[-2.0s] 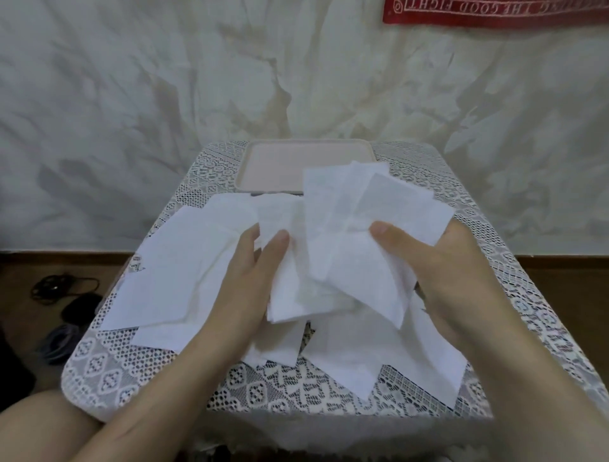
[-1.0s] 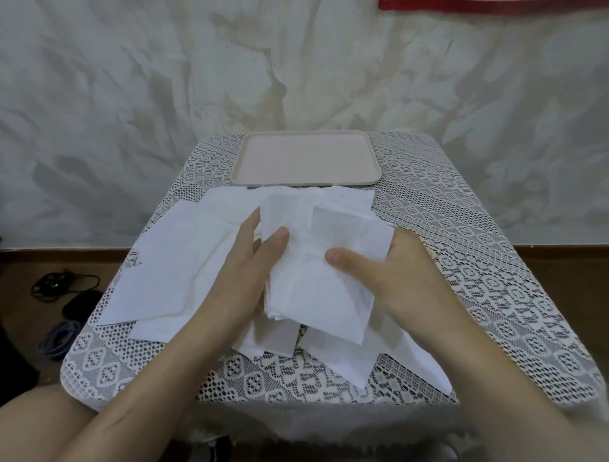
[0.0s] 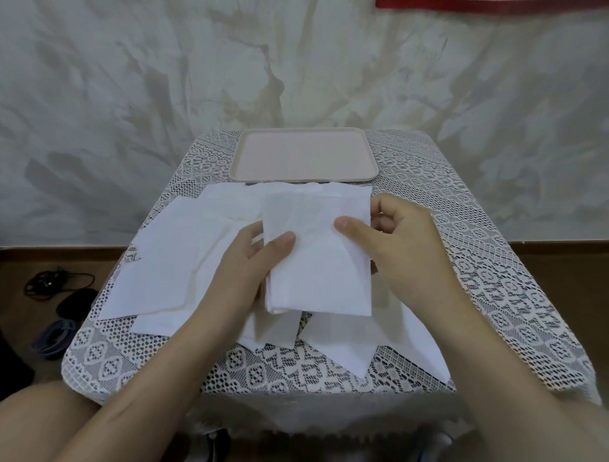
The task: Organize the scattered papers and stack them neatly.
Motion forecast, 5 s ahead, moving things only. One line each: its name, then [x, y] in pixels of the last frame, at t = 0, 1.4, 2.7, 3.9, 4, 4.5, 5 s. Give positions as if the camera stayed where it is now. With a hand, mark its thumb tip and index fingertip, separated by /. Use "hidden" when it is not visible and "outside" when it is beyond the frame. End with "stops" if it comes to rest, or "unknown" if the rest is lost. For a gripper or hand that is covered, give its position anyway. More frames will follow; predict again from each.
stack of white paper sheets: [314, 252] [302, 248] [300, 251] [290, 247] stops
loose bunch of white sheets: [411, 338] [411, 338] [418, 325] [393, 263] [399, 266] [404, 290] [397, 299]
left hand: [295, 238]/[283, 223] [283, 229]/[293, 222] [295, 237]/[295, 229] [283, 235]/[290, 233] [281, 236]/[289, 232] [289, 235]/[288, 230] [292, 235]/[289, 230]
right hand: [337, 220]/[350, 228] [323, 233]/[311, 246] [395, 303]/[406, 297] [380, 239]/[387, 242] [389, 240]/[395, 242] [407, 261]/[396, 261] [396, 275]/[392, 276]

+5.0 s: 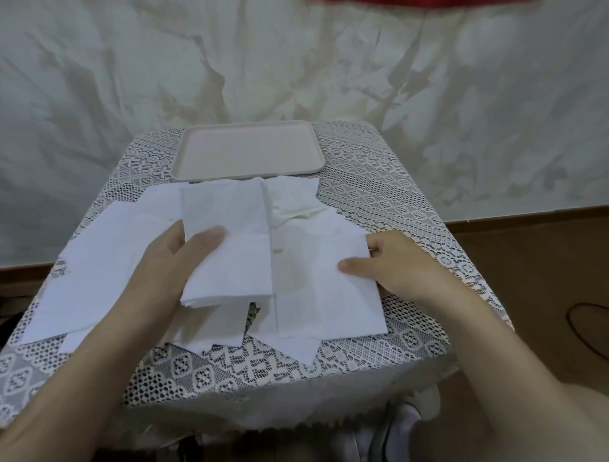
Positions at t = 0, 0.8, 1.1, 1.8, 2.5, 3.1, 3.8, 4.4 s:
stack of white paper sheets: [228, 242] [228, 242] [228, 242] [224, 243] [223, 244] [215, 244] [234, 252] [231, 249]
loose bunch of white sheets: [339, 284] [329, 281] [331, 276] [337, 252] [329, 253] [320, 251] [315, 227] [255, 238]
left hand: [229, 231]/[229, 226] [227, 230]/[229, 228] [226, 229]/[229, 228] [213, 222]/[220, 220] [208, 226]/[220, 225] [201, 225]/[214, 228] [220, 215]/[224, 223] [199, 218]/[221, 212]
right hand: [340, 262]/[338, 263] [334, 263]/[332, 264] [331, 254]/[331, 253] [342, 238]/[339, 237] [326, 234]/[333, 236] [326, 232]/[326, 228] [324, 210]/[312, 206] [272, 213]/[271, 211]

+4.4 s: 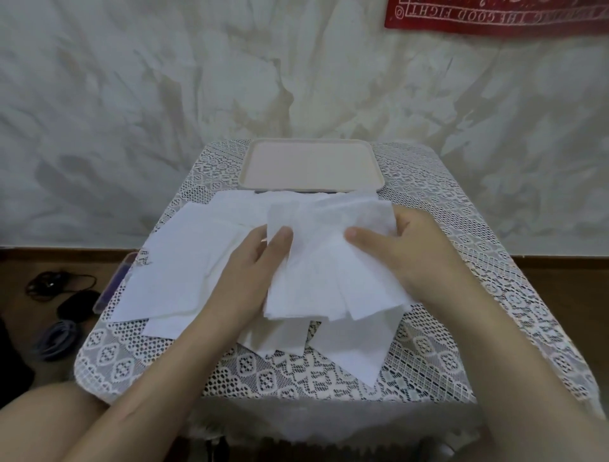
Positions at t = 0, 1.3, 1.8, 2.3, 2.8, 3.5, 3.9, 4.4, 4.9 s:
stack of white paper sheets: [304, 261] [318, 256] [317, 257] [322, 259] [321, 263] [318, 258] [296, 217] [280, 205] [314, 202]
loose bunch of white sheets: [354, 257] [351, 254] [337, 260] [342, 264] hidden hidden hidden hidden hidden
left hand: [284, 229]/[294, 224] [298, 231]/[291, 215] [289, 233]/[291, 217] [295, 228]/[295, 218] [294, 240]/[292, 215] [294, 238]/[293, 209] [271, 217]/[277, 200] [261, 209]/[262, 199] [293, 221]/[281, 174]
right hand: [348, 231]/[348, 229] [355, 226]/[362, 233] [336, 237]/[345, 246] [354, 237]/[370, 254] [343, 238]/[361, 259] [334, 233]/[350, 245] [322, 232]/[330, 218] [313, 229]/[293, 245] [338, 220]/[339, 179]

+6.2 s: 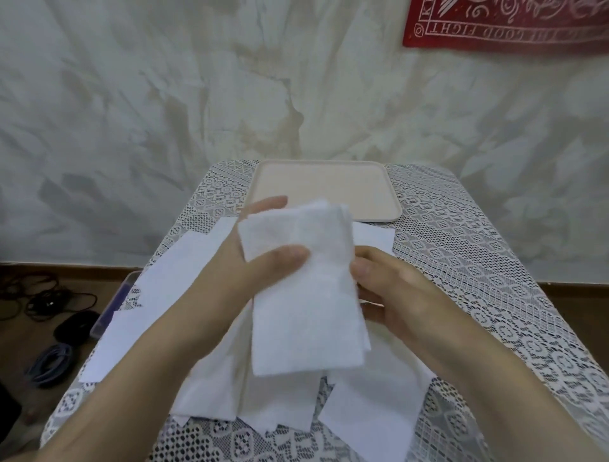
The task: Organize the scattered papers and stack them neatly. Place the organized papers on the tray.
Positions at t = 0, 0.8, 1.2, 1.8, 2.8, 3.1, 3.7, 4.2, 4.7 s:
stack of white paper sheets: [304, 288] [327, 286] [330, 293] [333, 305] [332, 285] [342, 275] [464, 239] [471, 237] [471, 237]
left hand: [301, 263]/[289, 209] [299, 246]/[312, 228] [305, 232]/[270, 197] [310, 259]/[300, 209] [320, 274]/[323, 246] [339, 257]/[333, 244] [453, 242]/[452, 256] [477, 225]/[454, 256] [460, 224]/[447, 247]
right hand: [343, 278]/[325, 263] [346, 251]/[329, 257] [342, 255]/[323, 264] [358, 232]/[333, 246] [357, 240]/[331, 260] [360, 256]/[344, 266] [495, 238]/[482, 243] [497, 228]/[488, 244] [501, 227]/[493, 235]

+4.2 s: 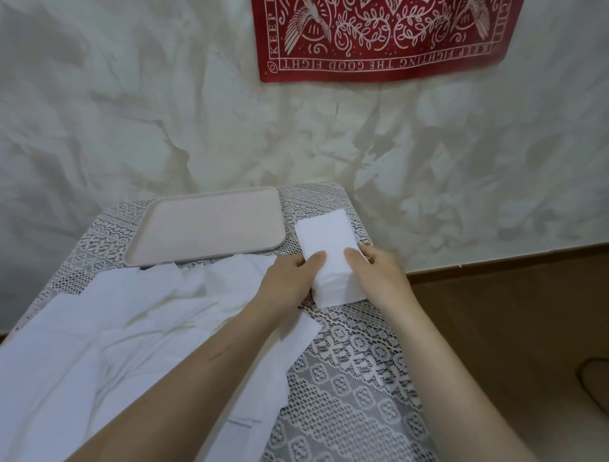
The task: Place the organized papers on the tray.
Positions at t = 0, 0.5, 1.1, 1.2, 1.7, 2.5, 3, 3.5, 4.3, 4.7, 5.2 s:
thin set of white sheets: hidden hidden hidden hidden [179, 305] [179, 305] [176, 320] [189, 331] [190, 329] [187, 329] [147, 339]
left hand: [327, 249]/[316, 279] [318, 247]/[313, 270] [281, 231]/[278, 225] [262, 237]/[254, 227] [141, 303]/[133, 294] [128, 341]/[139, 327] [138, 340]/[144, 341] [138, 358]/[145, 357] [152, 350]/[158, 340] [150, 351]/[151, 340] [102, 368]/[117, 365]
right hand: [349, 247]/[348, 261] [349, 247]/[349, 253] [344, 231]/[345, 219] [329, 233]/[330, 223] [206, 304]/[218, 285] [171, 335]/[176, 322] [187, 326]/[185, 329] [191, 334]/[210, 313] [195, 355]/[193, 343] [205, 333]/[199, 329] [161, 330]/[148, 345]

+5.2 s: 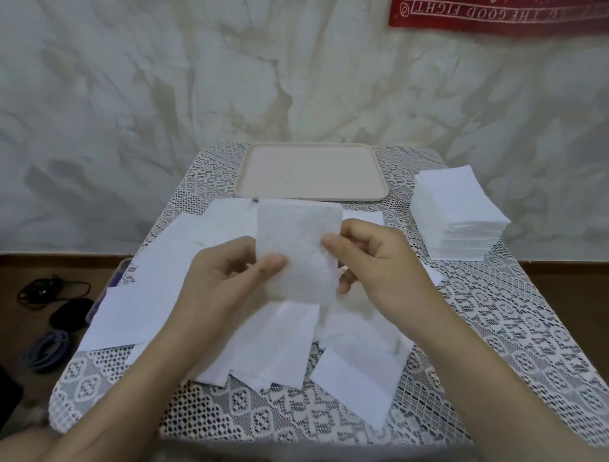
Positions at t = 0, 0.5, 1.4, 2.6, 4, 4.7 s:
thin set of white sheets: [298, 251] [293, 264] [301, 266] [285, 285] [250, 265] [251, 266]
few loose white sheets: hidden hidden hidden hidden [320, 245] [310, 224]
left hand: [282, 261]/[277, 266] [285, 258]/[289, 259] [264, 250]/[291, 249] [261, 255]/[289, 262] [247, 247]/[258, 247] [246, 245]/[257, 242]
right hand: [325, 239]/[317, 250] [312, 261]/[333, 289] [327, 261]/[334, 272] [304, 266]/[310, 276] [336, 239]/[346, 252] [317, 220]/[317, 223]

